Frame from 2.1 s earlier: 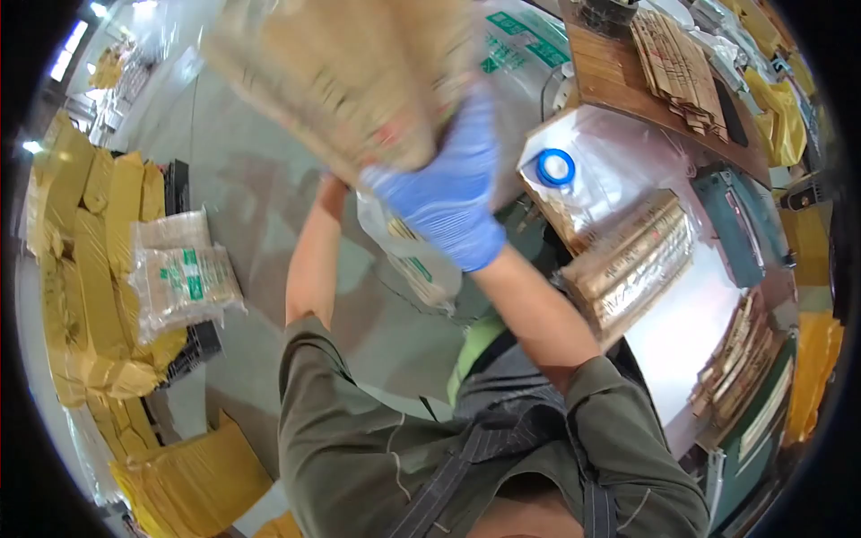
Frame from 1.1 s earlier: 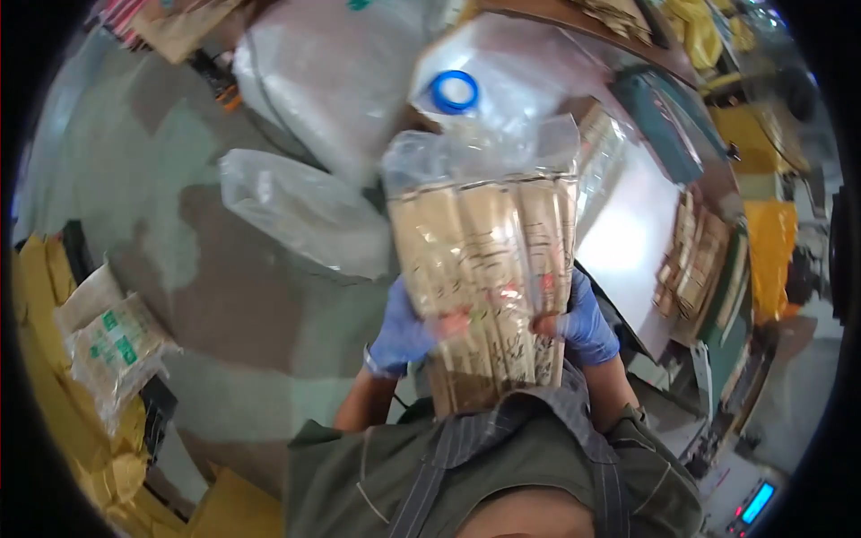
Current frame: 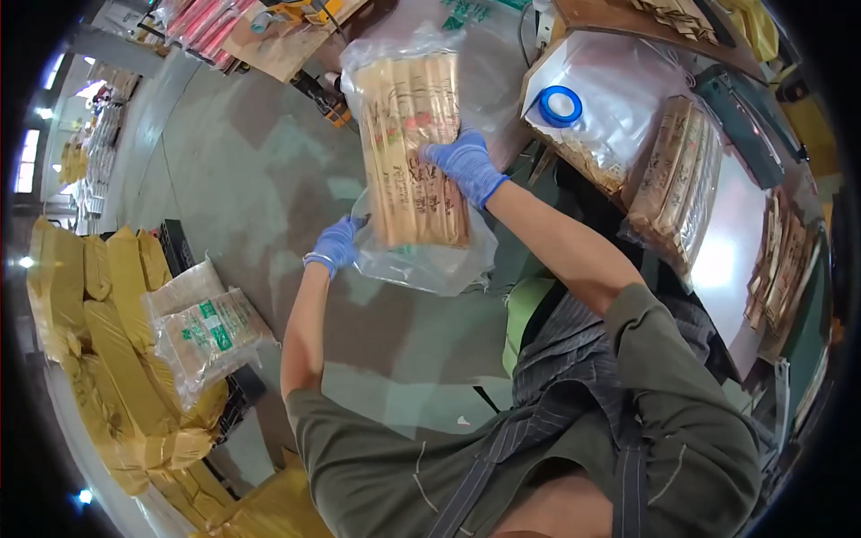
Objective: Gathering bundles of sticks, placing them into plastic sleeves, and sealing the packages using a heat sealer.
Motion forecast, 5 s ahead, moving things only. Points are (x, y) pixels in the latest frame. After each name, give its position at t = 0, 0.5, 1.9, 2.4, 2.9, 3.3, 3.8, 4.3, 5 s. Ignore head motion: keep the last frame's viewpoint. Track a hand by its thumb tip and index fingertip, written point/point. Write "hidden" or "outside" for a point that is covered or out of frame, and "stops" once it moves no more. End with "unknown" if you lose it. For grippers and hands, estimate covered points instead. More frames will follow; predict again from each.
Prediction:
sealed pack of wrapped chopsticks: (413, 151) (424, 240) (454, 256) (447, 252) hidden hidden hidden hidden hidden
large clear plastic bag: (428, 262) (413, 278) (485, 248) (462, 252) (541, 201) stops
bundle of paper-wrapped chopsticks: (780, 266) (780, 266) (780, 266) (780, 266) (780, 266) (756, 238) (813, 223) (820, 242) (720, 283)
left hand: (360, 236)/(363, 214) (377, 258)/(372, 236) (393, 242)/(383, 232) (362, 236)/(355, 237) (463, 138)/(454, 114) (771, 219)/(751, 177) (791, 255)/(788, 205) (803, 273)/(801, 204) (600, 99)/(589, 94)
right hand: (411, 149)/(419, 132) (461, 252)/(454, 214) (486, 258)/(484, 250) (460, 249)/(460, 245) (712, 213)/(714, 203) (783, 227)/(778, 239) (802, 253)/(802, 215) (796, 276)/(822, 222) (725, 216)/(710, 212)

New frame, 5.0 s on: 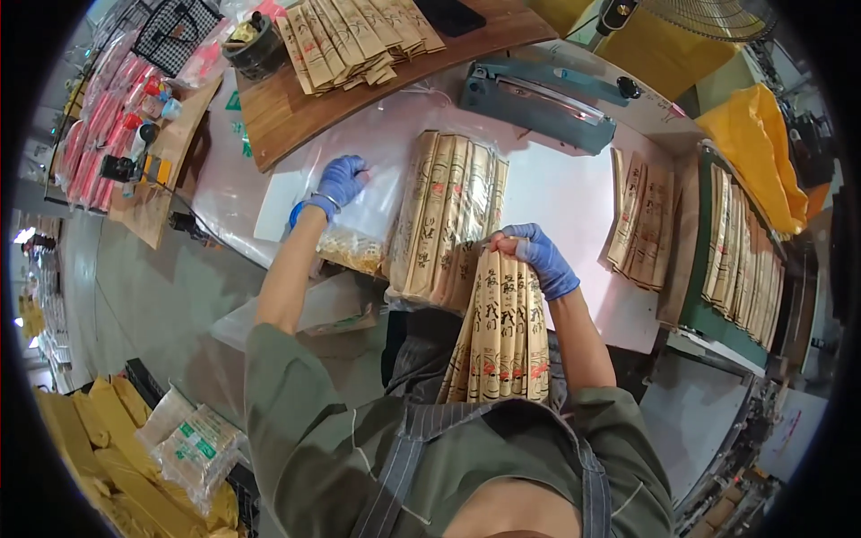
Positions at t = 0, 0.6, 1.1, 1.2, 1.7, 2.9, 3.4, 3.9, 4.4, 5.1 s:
sealed pack of wrapped chopsticks: (447, 215) (447, 215) (447, 215) (447, 215) (447, 215) (447, 215) (447, 215) (447, 215) (457, 216) (407, 289)
bundle of paper-wrapped chopsticks: (503, 325) (496, 323) (487, 329) (496, 327) (510, 349) (653, 266) (591, 226) (531, 186) (463, 185) (384, 292)
clear plastic sleeve: (357, 182) (364, 169) (403, 166) (420, 181) (452, 192) (627, 251) (584, 214) (529, 182) (459, 177) (401, 261)
left hand: (374, 172)/(366, 170) (382, 185)/(368, 182) (474, 249)/(458, 236) (438, 233)/(422, 226) (458, 240)/(479, 208) (608, 204)/(610, 192) (591, 185)/(585, 170) (525, 152)/(517, 152) (436, 141)/(449, 138) (336, 331)/(323, 303)
right hand: (508, 246)/(495, 246) (496, 237)/(487, 244) (471, 238)/(466, 248) (485, 237)/(481, 247) (520, 254)/(506, 256) (683, 218)/(701, 212) (633, 79)/(634, 80) (615, 101)/(614, 99) (511, 219)/(519, 200) (447, 347)/(465, 281)

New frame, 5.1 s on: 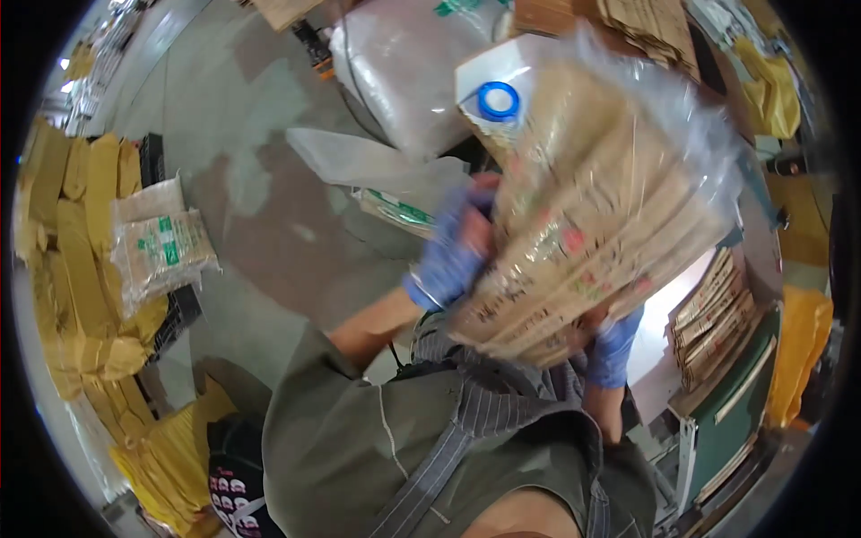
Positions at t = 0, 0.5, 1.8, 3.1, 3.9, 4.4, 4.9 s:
sealed pack of wrapped chopsticks: (592, 229) (355, 74) (388, 181) hidden hidden hidden hidden
large clear plastic bag: (383, 182) (333, 155) (386, 217) (380, 207) (536, 167) stops
bundle of paper-wrapped chopsticks: (599, 215) (409, 78) (400, 170) hidden hidden hidden hidden
clear plastic sleeve: (608, 202) (424, 52) (387, 164) hidden hidden hidden hidden
bundle of paper-wrapped chopsticks: (710, 320) (710, 320) (710, 320) (710, 320) (697, 316) (692, 280) (709, 257)
left hand: (479, 218)/(472, 181) (358, 135)/(361, 131) (346, 194)/(345, 158) (268, 175)/(266, 173) (649, 269)/(662, 234) (720, 293)/(721, 271) (672, 292)/(707, 266)
right hand: (590, 305)/(621, 259) (490, 67)/(493, 39) (434, 200)/(439, 165) (455, 275)/(453, 268) (738, 333)/(733, 349) (730, 300)/(722, 286) (706, 336)/(750, 302)

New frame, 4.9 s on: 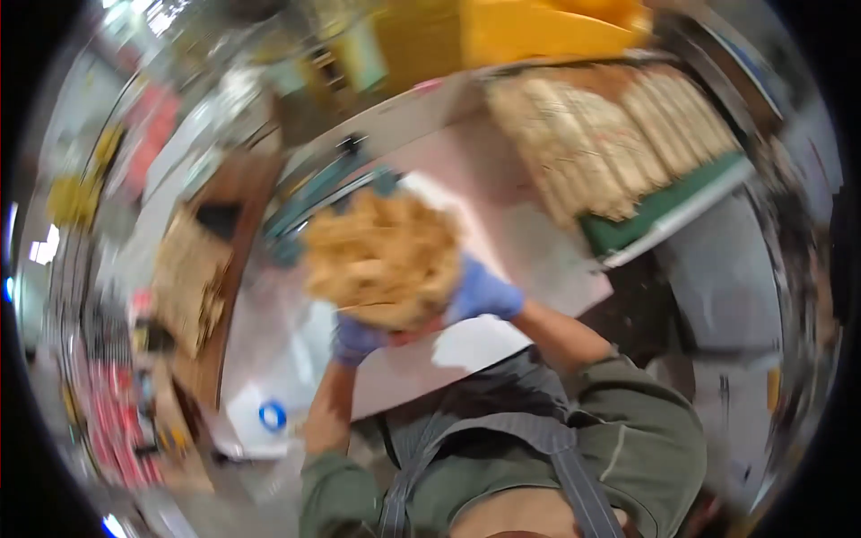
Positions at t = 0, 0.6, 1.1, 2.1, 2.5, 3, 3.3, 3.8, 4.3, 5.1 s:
bundle of paper-wrapped chopsticks: (383, 258) (417, 399) (413, 407) (429, 414) (425, 388) (316, 324) (345, 316) (382, 275) (365, 294) (367, 312)
clear plastic sleeve: hidden (255, 371) (256, 369) (318, 384) (356, 399) (290, 370) (301, 332) (367, 266) (361, 286) (362, 303)
teal heat sealer: (320, 202) (320, 202) (320, 202) (320, 202) (320, 202) (320, 202) (320, 202) (289, 231) (311, 226) (319, 223)
left hand: (406, 333)/(382, 282) (371, 357)/(403, 338) (304, 357)/(301, 358) (380, 391)/(367, 375) (377, 398)/(375, 372) (272, 276)/(281, 281) (408, 338)/(329, 279) (339, 234)/(348, 233) (324, 295)/(333, 283) (437, 243)/(398, 226)
right hand: (430, 335)/(409, 228) (373, 347)/(354, 348) (359, 356)/(365, 364) (367, 359)/(364, 334) (472, 373)/(453, 353) (336, 286)/(315, 261) (318, 264)/(313, 249) (298, 147)/(298, 145) (346, 171)/(344, 168) (522, 141)/(528, 130)

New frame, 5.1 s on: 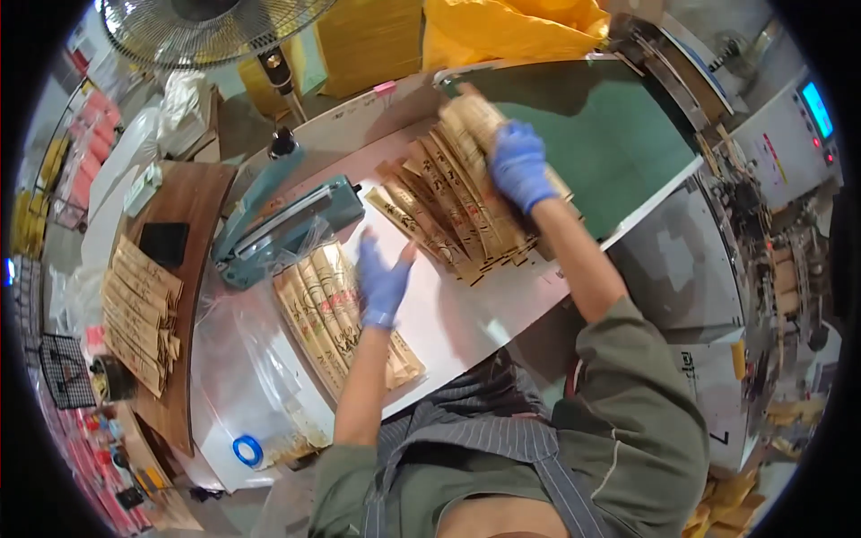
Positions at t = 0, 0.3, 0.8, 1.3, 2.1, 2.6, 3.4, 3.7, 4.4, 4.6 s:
bundle of paper-wrapped chopsticks: (457, 195) (445, 217) (455, 246) (433, 248) (437, 379) (430, 385) (449, 385) (460, 377) (413, 308) (412, 278)
clear plastic sleeve: hidden hidden hidden hidden (244, 366) (250, 357) (302, 334) (372, 291) (420, 322) (412, 280)
left hand: (412, 247)/(369, 231) (432, 192)/(377, 200) (447, 208)/(406, 204) (454, 312)/(370, 198) (261, 383)/(253, 378) (265, 370)/(263, 375) (329, 342)/(310, 318) (419, 360)/(425, 343) (342, 317)/(342, 284) (304, 252)/(309, 246)
right hand: (498, 144)/(505, 133) (449, 170)/(471, 159) (464, 186)/(450, 196) (467, 256)/(455, 182) (393, 311)/(394, 317) (372, 326)/(372, 332) (400, 315)/(402, 327) (443, 329)/(430, 295) (505, 301)/(488, 297) (507, 211)/(508, 207)

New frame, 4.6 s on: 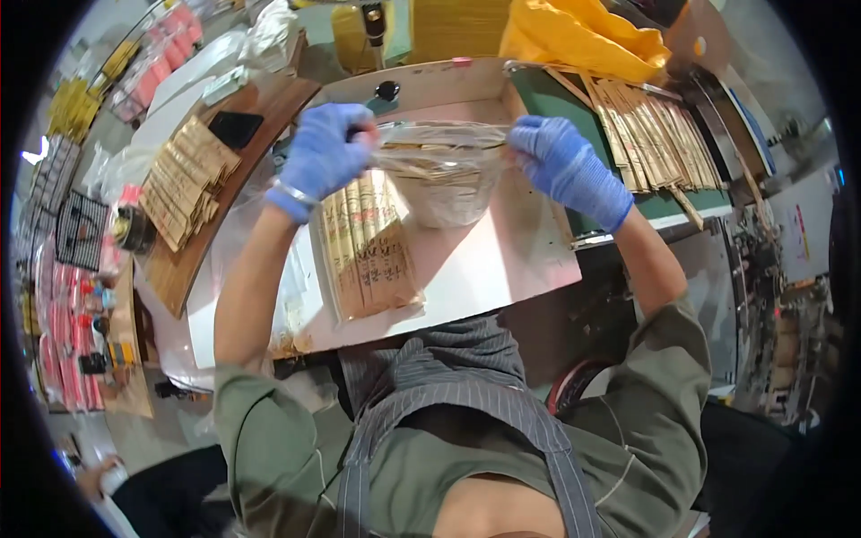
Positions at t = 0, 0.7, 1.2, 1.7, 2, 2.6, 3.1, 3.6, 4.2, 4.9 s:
large clear plastic bag: (303, 390) (303, 390) (303, 390) (303, 390) (303, 390) (303, 390) (303, 390) (303, 390) (249, 413) (265, 440)
bundle of paper-wrapped chopsticks: (366, 245) (366, 245) (366, 245) (366, 245) (366, 245) (366, 245) (366, 245) (398, 283) (220, 310) (198, 433)
clear plastic sleeve: (365, 238) (365, 238) (365, 238) (365, 238) (365, 238) (365, 238) (365, 238) (404, 270) (224, 280) (197, 431)
bundle of paper-wrapped chopsticks: (441, 168) (416, 225) (358, 231) (368, 229) (351, 215) (351, 215) (355, 222) (401, 266) (233, 289) (193, 423)
clear plastic sleeve: (441, 172) (413, 213) (357, 223) (367, 219) (349, 206) (349, 206) (355, 213) (398, 256) (227, 271) (187, 427)
teal heat sealer: (370, 108) (333, 142) (337, 150) stops
single paper-wrapped chopstick pair: (683, 204) (683, 204) (683, 204) (683, 204) (598, 219) (535, 292) (624, 341) hidden hidden hidden
loose paper-wrapped chopsticks: hidden (518, 96) (518, 96) (518, 96) (518, 142) (468, 176) (459, 185) stops
left hand: (366, 134)/(371, 131) (406, 191)/(402, 183) (330, 198)/(335, 205) (338, 190)/(324, 168) (547, 203)/(584, 188) (499, 238)/(508, 212) (322, 246)/(301, 242) (400, 328)/(362, 287) (228, 412)/(220, 404) (240, 447)/(229, 434)
right hand: (524, 138)/(525, 134) (380, 74)/(384, 74) (393, 105)/(391, 104) (534, 167)/(546, 140) (625, 261)/(628, 250) (542, 304)/(562, 278) (625, 360)/(634, 361) (436, 285)/(432, 272) (263, 353)/(262, 277) (232, 427)/(202, 393)

